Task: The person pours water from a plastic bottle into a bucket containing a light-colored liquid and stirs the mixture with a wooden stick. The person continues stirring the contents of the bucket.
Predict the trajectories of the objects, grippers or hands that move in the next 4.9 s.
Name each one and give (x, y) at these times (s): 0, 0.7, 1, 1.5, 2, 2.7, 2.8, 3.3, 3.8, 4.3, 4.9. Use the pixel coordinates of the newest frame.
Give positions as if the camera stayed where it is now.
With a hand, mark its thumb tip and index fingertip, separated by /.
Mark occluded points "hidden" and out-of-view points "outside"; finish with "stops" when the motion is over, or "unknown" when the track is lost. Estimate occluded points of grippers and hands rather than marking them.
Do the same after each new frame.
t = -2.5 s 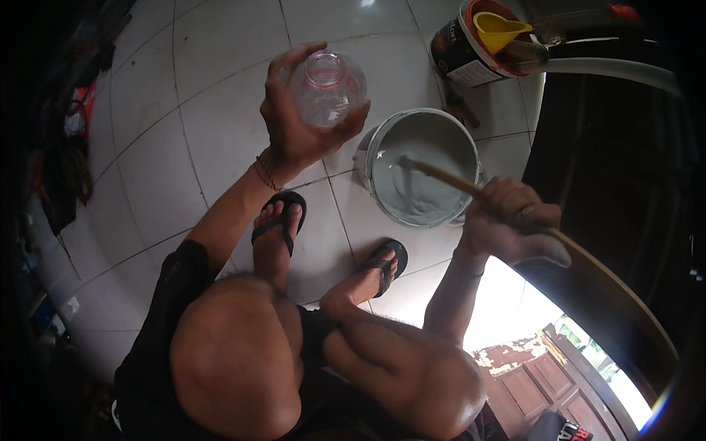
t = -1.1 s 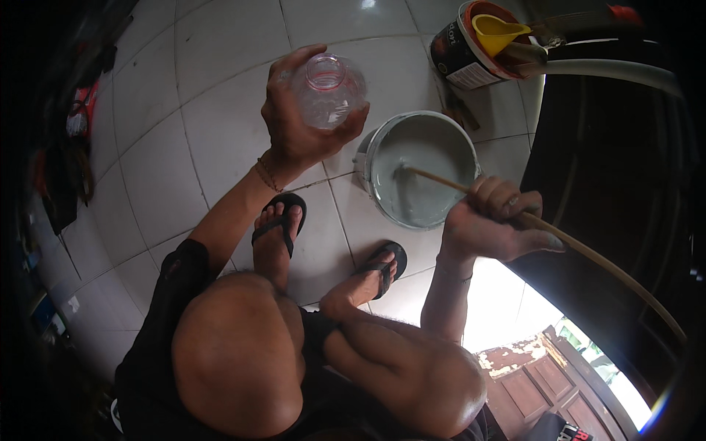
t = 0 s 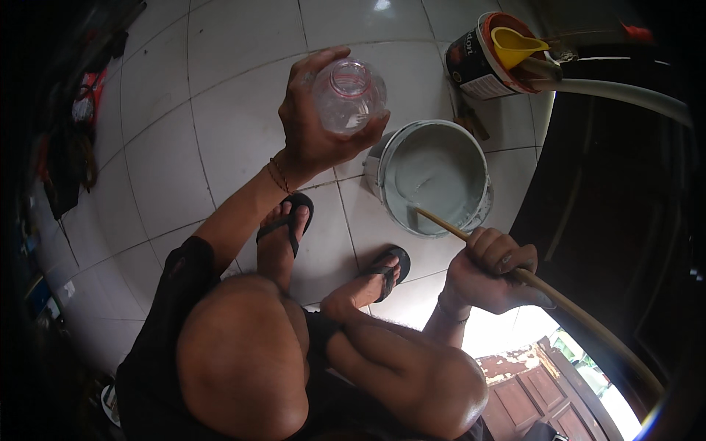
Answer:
long wooden stick: (541, 286) (552, 274) (561, 223) (558, 271) (547, 268) (560, 268) (563, 254) (563, 259) (566, 263) stops
right hand: (548, 299)/(499, 268) (537, 323)/(505, 265) (560, 262)/(525, 207) (547, 312)/(519, 258) (559, 272)/(521, 221) (551, 266)/(505, 233) (549, 265)/(506, 230) (547, 272)/(506, 235) (551, 283)/(512, 233) (553, 282)/(510, 250) (549, 276)/(507, 241)

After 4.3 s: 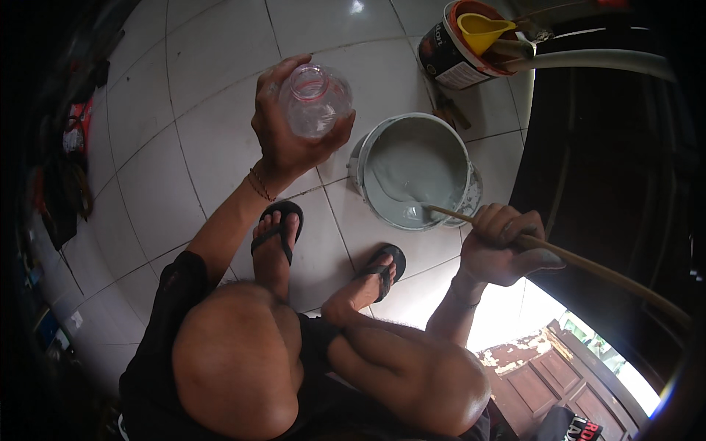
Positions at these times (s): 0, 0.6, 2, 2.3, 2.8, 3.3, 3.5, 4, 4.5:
long wooden stick: (552, 249) (554, 248) (538, 241) (557, 240) (554, 241) (545, 256) (538, 236) (534, 259) (537, 252)
right hand: (548, 264)/(499, 236) (541, 258)/(496, 227) (542, 259)/(493, 226) (549, 273)/(505, 227) (559, 267)/(510, 234) (550, 276)/(502, 241) (542, 265)/(496, 223) (551, 250)/(512, 205) (553, 241)/(508, 195)

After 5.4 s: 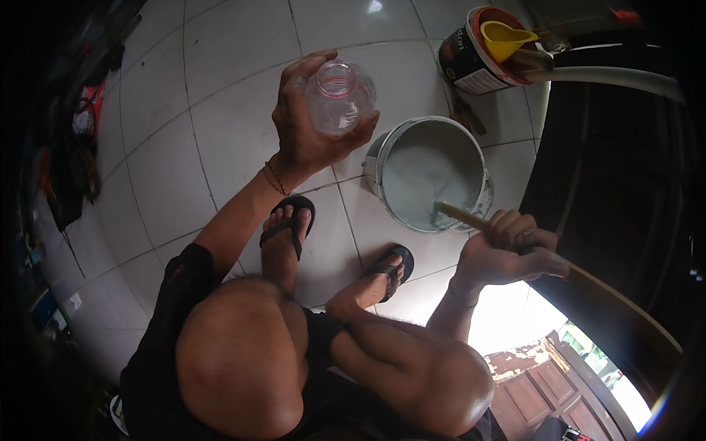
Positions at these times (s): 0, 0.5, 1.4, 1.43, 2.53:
long wooden stick: (560, 260) (561, 253) (569, 258) (564, 253) (558, 245)
right hand: (564, 257)/(528, 214) (548, 260)/(510, 218) (561, 287)/(526, 243) (556, 293)/(520, 249) (580, 238)/(541, 205)

